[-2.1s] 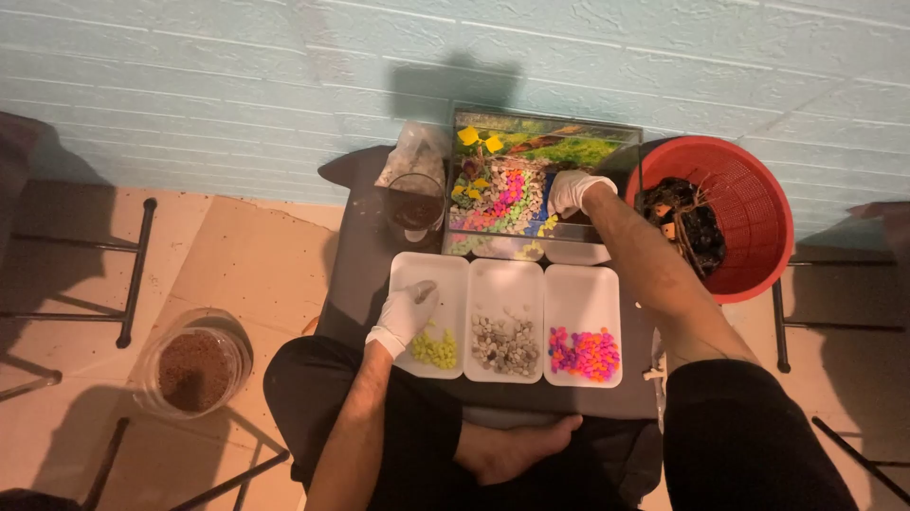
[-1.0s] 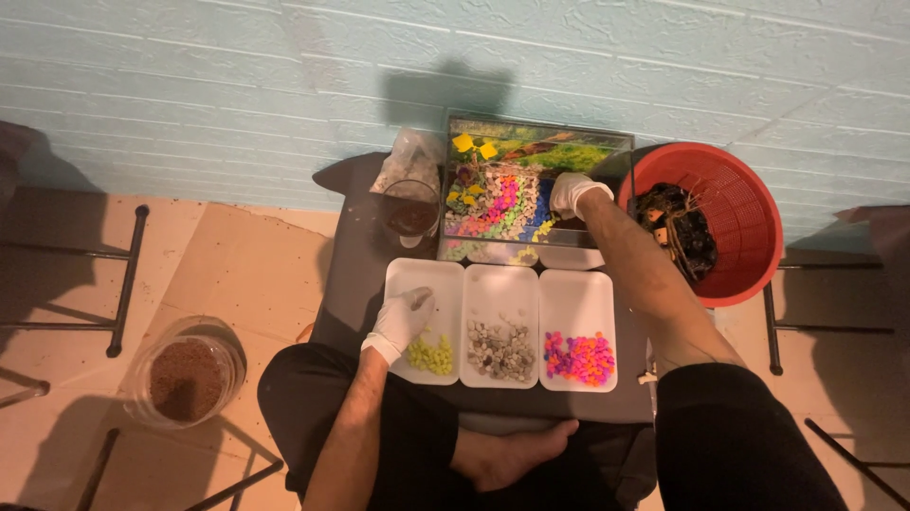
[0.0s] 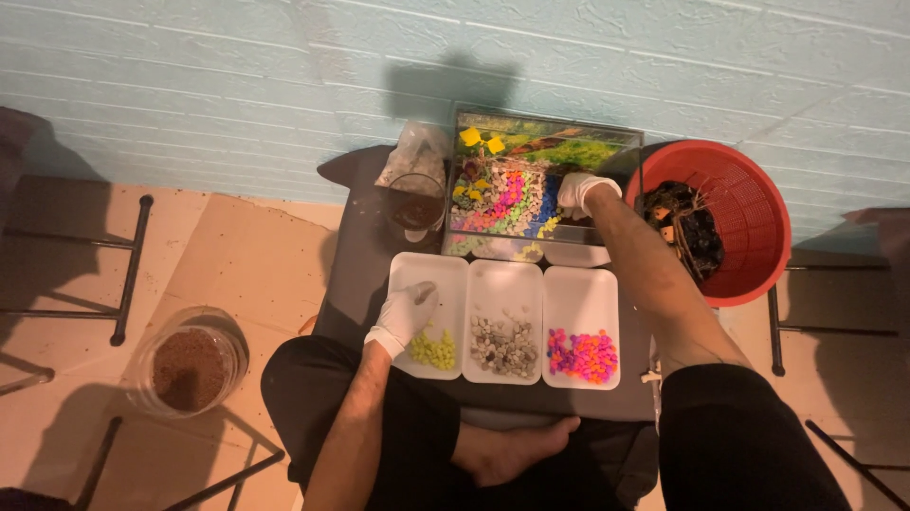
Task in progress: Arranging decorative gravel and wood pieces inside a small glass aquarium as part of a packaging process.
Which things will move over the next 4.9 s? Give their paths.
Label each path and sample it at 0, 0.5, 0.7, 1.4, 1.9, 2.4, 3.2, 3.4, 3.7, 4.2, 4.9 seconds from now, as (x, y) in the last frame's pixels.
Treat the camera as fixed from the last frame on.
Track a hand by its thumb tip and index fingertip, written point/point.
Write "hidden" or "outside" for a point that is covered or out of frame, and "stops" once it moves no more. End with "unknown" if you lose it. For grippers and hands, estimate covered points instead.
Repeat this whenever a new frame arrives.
right hand: (559, 200)/(564, 214) (538, 230)/(531, 222) (527, 227)/(520, 224) (520, 231)/(544, 228) (535, 234)/(538, 225) (559, 232)/(566, 231) (559, 234)/(556, 238) (559, 232)/(553, 235) (557, 232)/(551, 237) (552, 256)/(539, 256) (556, 249)/(549, 249)

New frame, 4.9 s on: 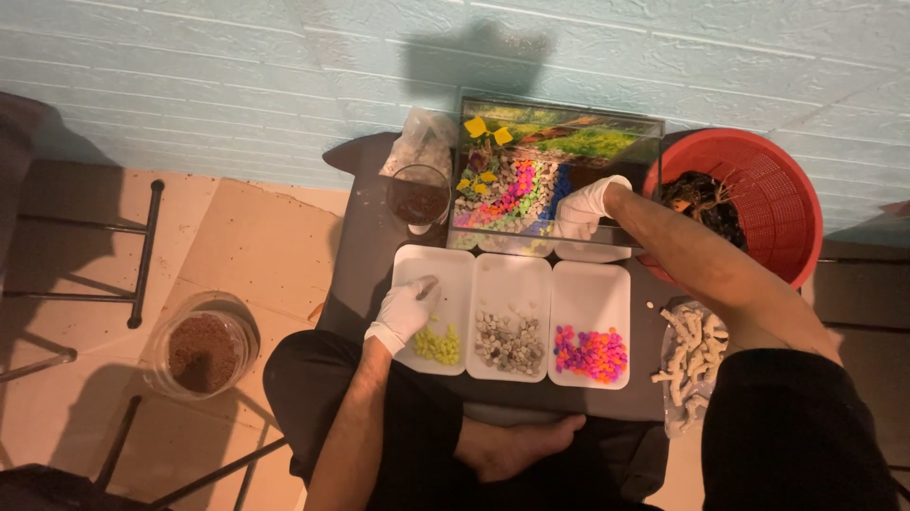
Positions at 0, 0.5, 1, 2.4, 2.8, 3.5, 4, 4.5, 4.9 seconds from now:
handful of yellow-green pebbles: hidden hidden (548, 229) (546, 232) (554, 226) (567, 216) stops
right hand: (565, 242)/(558, 241) (567, 241)/(557, 242) (555, 228)/(541, 229) (568, 248)/(552, 255) (571, 244)/(561, 250) (573, 179)/(569, 182) (553, 283)/(540, 283) (446, 360)/(432, 334) (439, 345)/(431, 343)

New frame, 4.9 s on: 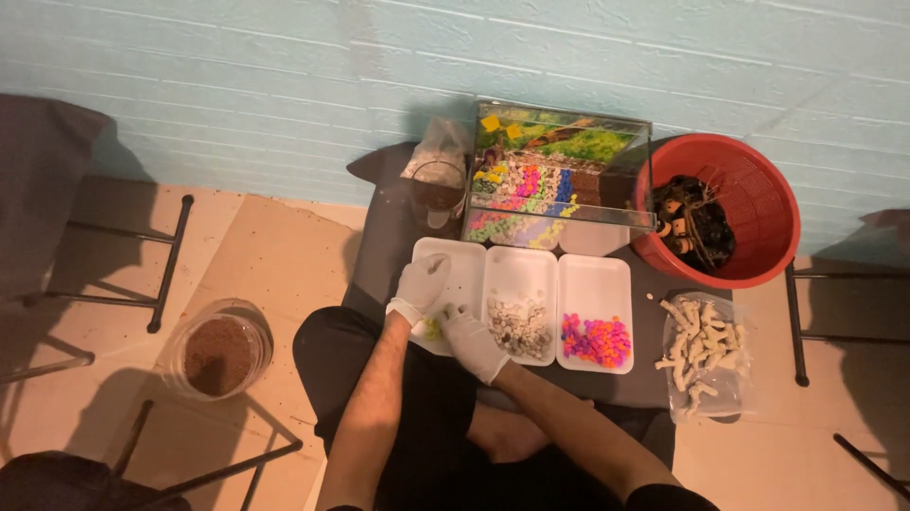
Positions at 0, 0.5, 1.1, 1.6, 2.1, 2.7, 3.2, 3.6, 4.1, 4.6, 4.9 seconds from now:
handful of yellow-green pebbles: (434, 326) (436, 324) (444, 319) (453, 314) (452, 316) (447, 298) (493, 268) (612, 170) (588, 175) hidden hidden
left hand: (448, 263)/(447, 260) (452, 267)/(448, 264) (445, 270)/(442, 266) (449, 267)/(446, 263) (445, 269)/(443, 267) (446, 274)/(443, 284) (434, 292)/(449, 285) (443, 279)/(451, 279) (440, 280)/(449, 282) stops
right hand: (451, 323)/(443, 323) (446, 314)/(445, 314) (445, 322)/(438, 315) (452, 309)/(451, 305) (448, 289)/(440, 301) (445, 269)/(438, 280) (497, 247)/(481, 263) (609, 148)/(597, 154) (579, 182)/(578, 176) (574, 199)/(578, 193) (576, 205)/(583, 199)

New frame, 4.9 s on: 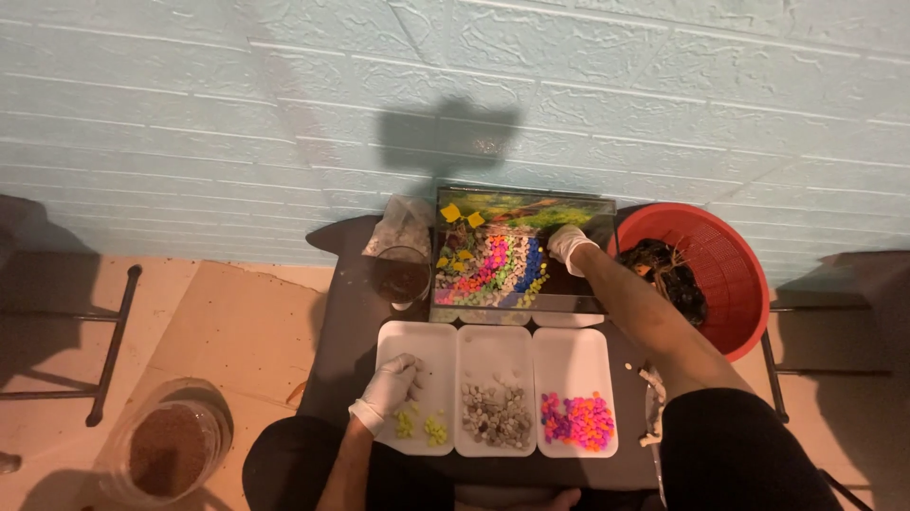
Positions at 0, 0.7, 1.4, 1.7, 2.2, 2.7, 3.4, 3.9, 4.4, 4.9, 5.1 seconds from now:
right hand: (548, 261)/(553, 252) (551, 263)/(560, 258) (543, 262)/(558, 258) (547, 264)/(559, 259) (550, 260)/(560, 260) (552, 263)/(557, 260) (552, 260)/(561, 258) (554, 255)/(562, 255) (557, 251)/(562, 255) (559, 258)/(555, 254) (546, 232)/(551, 233)

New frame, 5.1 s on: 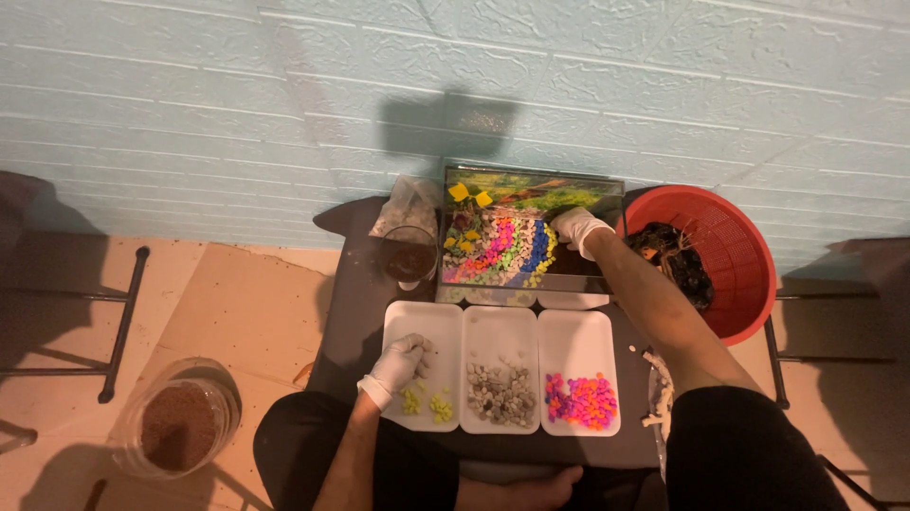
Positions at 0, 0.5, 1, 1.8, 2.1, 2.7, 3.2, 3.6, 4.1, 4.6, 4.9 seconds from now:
right hand: (554, 218)/(560, 220) (555, 235)/(543, 226) (552, 228)/(543, 224) (557, 232)/(556, 238) (553, 238)/(552, 240) (555, 249)/(560, 243) (543, 251)/(543, 242) (542, 246)/(541, 242) (552, 253)/(546, 245) (543, 222)/(544, 231) (559, 214)/(556, 214)

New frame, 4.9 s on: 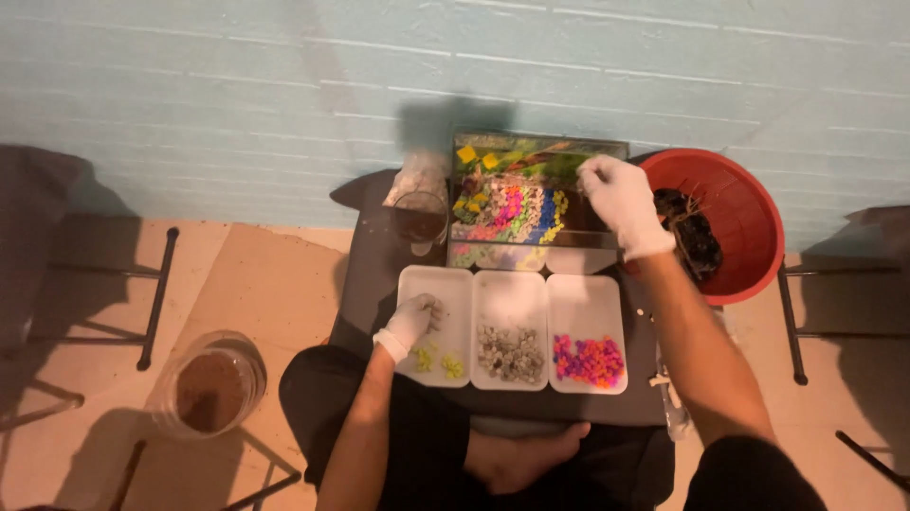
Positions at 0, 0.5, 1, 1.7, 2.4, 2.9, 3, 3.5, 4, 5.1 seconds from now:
small bunch of yellow-green pebbles: (452, 366) (452, 366) (442, 356) (440, 343) (446, 326) (443, 322) (441, 323) (462, 317) (592, 185) (562, 216)
left hand: (426, 309)/(442, 308) (433, 307)/(444, 303) (436, 313)/(449, 307) (436, 311)/(447, 311) (452, 305)/(452, 316) (446, 297)/(455, 313) (443, 295)/(455, 311) (445, 310)/(450, 313) (446, 309)/(453, 317) (446, 314)/(449, 327)
right hand: (579, 173)/(575, 173) (462, 362)/(453, 345) (459, 364)/(444, 361) (448, 345)/(445, 344) (442, 322)/(443, 317) (427, 320)/(426, 313) (432, 324)/(431, 314) (457, 312)/(452, 305) (585, 186)/(583, 182) (561, 220)/(558, 212)

